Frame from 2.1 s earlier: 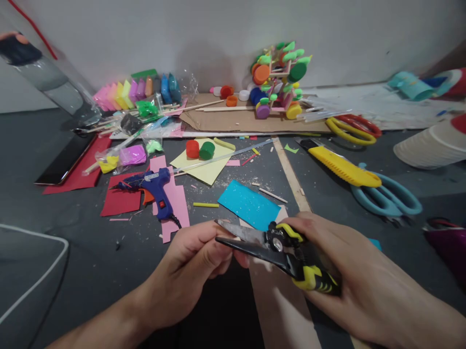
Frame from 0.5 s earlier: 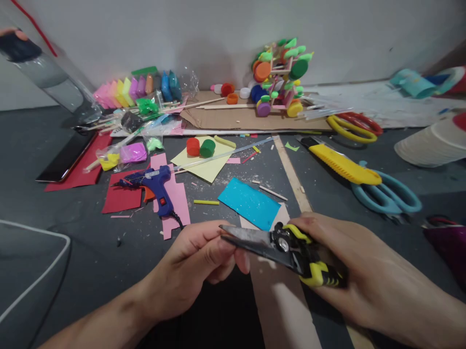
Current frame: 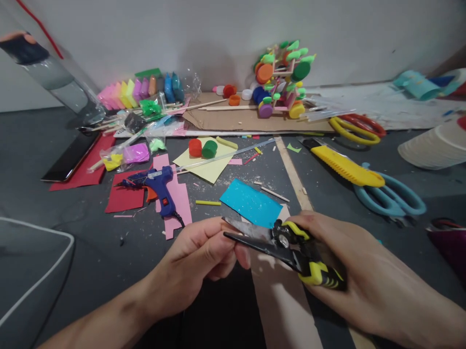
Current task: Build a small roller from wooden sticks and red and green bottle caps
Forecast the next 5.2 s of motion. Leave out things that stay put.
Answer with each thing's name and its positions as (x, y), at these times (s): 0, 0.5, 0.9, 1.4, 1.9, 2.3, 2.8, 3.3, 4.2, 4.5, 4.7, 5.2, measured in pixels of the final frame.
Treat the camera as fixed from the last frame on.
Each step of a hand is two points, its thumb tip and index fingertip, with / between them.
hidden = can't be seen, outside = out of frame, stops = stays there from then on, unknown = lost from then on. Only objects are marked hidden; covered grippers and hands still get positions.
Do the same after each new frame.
black and yellow snips: (297, 249) (304, 239) (301, 234) (293, 247) (297, 248) (293, 251) (299, 247) (294, 253) (301, 251) (302, 229) (300, 208) (302, 208)
bunch of short wooden sticks: hidden (232, 229) (216, 239) (202, 235) (203, 239) (203, 240) (214, 241) (198, 243) (201, 246) (225, 237) (217, 241) (207, 248)
left hand: (232, 230)/(246, 262) (229, 219)/(240, 258) (229, 206)/(228, 231) (238, 226)/(232, 229) (246, 240)/(239, 237) (239, 240)/(232, 240) (240, 239)/(234, 243) (238, 238)/(231, 244) (242, 237)/(246, 252) (239, 224)/(243, 225) (225, 211)/(228, 222) (211, 204)/(215, 226)
right hand: (294, 259)/(287, 231) (300, 247)/(293, 228) (293, 242)/(290, 220) (286, 254)/(287, 231) (288, 256)/(287, 230) (286, 261)/(283, 239) (291, 257)/(289, 239) (294, 264)/(292, 252) (297, 258)/(295, 242) (294, 240)/(296, 225) (289, 222)/(304, 211) (302, 212)/(308, 196)

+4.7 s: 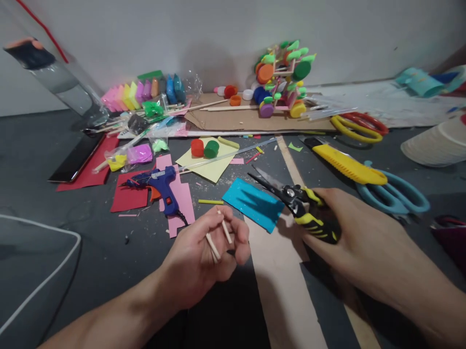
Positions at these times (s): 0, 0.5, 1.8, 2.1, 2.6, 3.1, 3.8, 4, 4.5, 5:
black and yellow snips: (301, 206) (303, 206) (344, 224) (317, 212) (314, 205) (319, 224) (299, 248) (308, 238) (303, 252) (309, 243)
bunch of short wooden sticks: (220, 238) (210, 245) (246, 241) (245, 252) (240, 253) (217, 243) (214, 247) (226, 241) (213, 251) (226, 237)
left hand: (227, 210)/(231, 220) (213, 203)/(217, 224) (263, 250)/(247, 255) (266, 255)/(255, 268) (252, 248)/(266, 265) (236, 231)/(253, 234) (229, 230)/(253, 248) (232, 229)/(254, 245) (233, 235)/(256, 252) (240, 230)/(243, 248)
right hand: (290, 220)/(306, 208) (303, 210)/(309, 194) (246, 242)/(242, 245) (308, 235)/(318, 205) (323, 221)/(320, 196) (303, 246)/(286, 197) (292, 258)/(282, 230) (298, 249)/(288, 221) (297, 267)/(288, 229) (304, 249)/(295, 228)

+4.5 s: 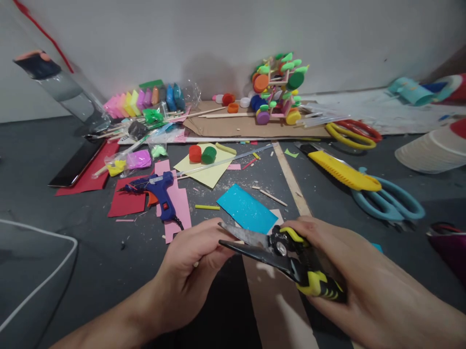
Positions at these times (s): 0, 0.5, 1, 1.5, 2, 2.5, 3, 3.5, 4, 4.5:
black and yellow snips: (295, 259) (300, 249) (295, 251) (288, 255) (288, 253) (286, 256) (291, 258) (313, 207) (310, 205) (319, 206)
bunch of short wooden sticks: (206, 257) (220, 242) (208, 227) (218, 247) (214, 248) (203, 252) (202, 252) (210, 250) (214, 259) (210, 247)
left hand: (226, 240)/(249, 259) (233, 236)/(236, 254) (223, 214)/(221, 226) (231, 227)/(216, 250) (230, 232)/(215, 254) (235, 236)/(216, 245) (237, 241)/(218, 250) (223, 214)/(219, 237) (218, 218)/(225, 231) (215, 211)/(221, 222)
right hand: (292, 274)/(282, 235) (298, 256)/(289, 234) (287, 258)/(281, 227) (285, 257)/(276, 232) (288, 258)/(279, 242) (275, 263)/(274, 239) (284, 263)/(279, 245) (299, 221)/(309, 202) (309, 205)/(312, 193) (218, 246)/(213, 241)

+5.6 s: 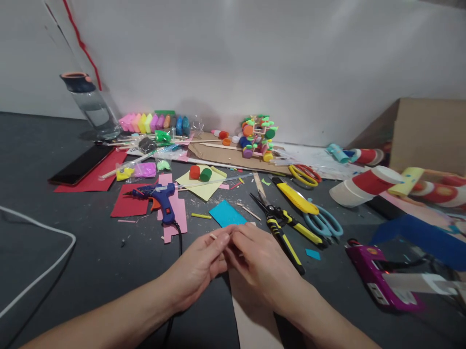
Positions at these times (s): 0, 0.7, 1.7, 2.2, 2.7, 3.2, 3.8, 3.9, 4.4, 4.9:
bunch of short wooden sticks: (224, 241) (225, 233) (223, 234) (222, 234) (227, 248) (228, 251) stops
left hand: (236, 232)/(246, 231) (231, 229)/(232, 238) (236, 232)/(235, 244) (236, 228)/(234, 241) (244, 239)/(243, 254) (245, 246)/(240, 267) (242, 241)/(233, 259) (241, 243)/(233, 261) (238, 245)/(233, 261) (241, 245)/(228, 269)
right hand: (226, 245)/(226, 252) (228, 241)/(227, 244) (228, 234)/(232, 246) (223, 241)/(232, 250) (221, 263)/(214, 225) (221, 267)/(213, 238) (221, 265)/(213, 234) (220, 268)/(212, 233) (222, 278)/(215, 237) (222, 264)/(214, 233)

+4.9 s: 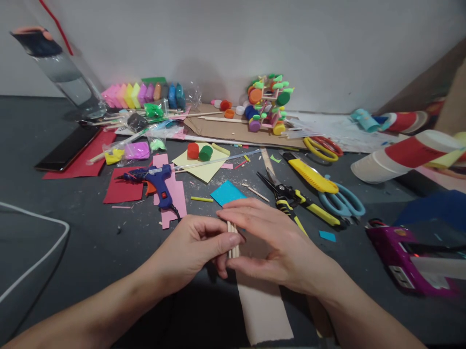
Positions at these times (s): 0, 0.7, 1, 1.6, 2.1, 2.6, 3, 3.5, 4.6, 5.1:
left hand: (247, 234)/(232, 259) (249, 238)/(238, 255) (250, 238)/(237, 258) (250, 239)/(242, 263) (247, 238)/(237, 262) (243, 239)/(240, 259) (243, 232)/(227, 257) (240, 235)/(223, 259) (242, 230)/(237, 253) (238, 231)/(223, 252)
right hand: (225, 254)/(214, 220) (229, 251)/(217, 228) (225, 270)/(215, 221) (228, 258)/(218, 235) (228, 250)/(220, 228) (223, 266)/(215, 226) (226, 252)/(219, 228) (225, 255)/(217, 227) (220, 253)/(214, 222) (220, 254)/(213, 218)

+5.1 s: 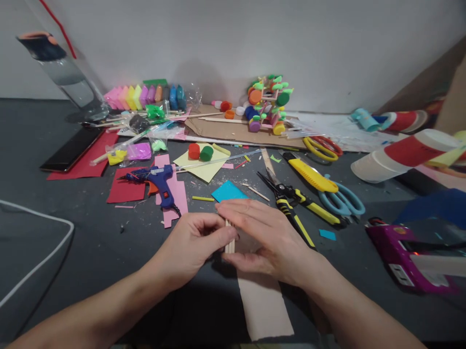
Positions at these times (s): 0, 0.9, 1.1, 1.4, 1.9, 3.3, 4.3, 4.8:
bunch of short wooden sticks: (229, 238) (235, 238) (234, 239) (235, 239) (232, 245) (236, 243) (233, 233) (187, 206)
left hand: (239, 229)/(225, 249) (244, 243)/(228, 261) (241, 246)/(227, 266) (243, 245)/(230, 264) (250, 236)/(227, 260) (242, 240)/(227, 261) (248, 233)/(228, 248) (202, 213)/(188, 223)
right hand: (222, 252)/(214, 216) (225, 249)/(222, 218) (222, 254)/(219, 221) (223, 256)/(221, 223) (222, 272)/(217, 224) (226, 262)/(221, 229) (226, 246)/(220, 218) (264, 182)/(261, 173)

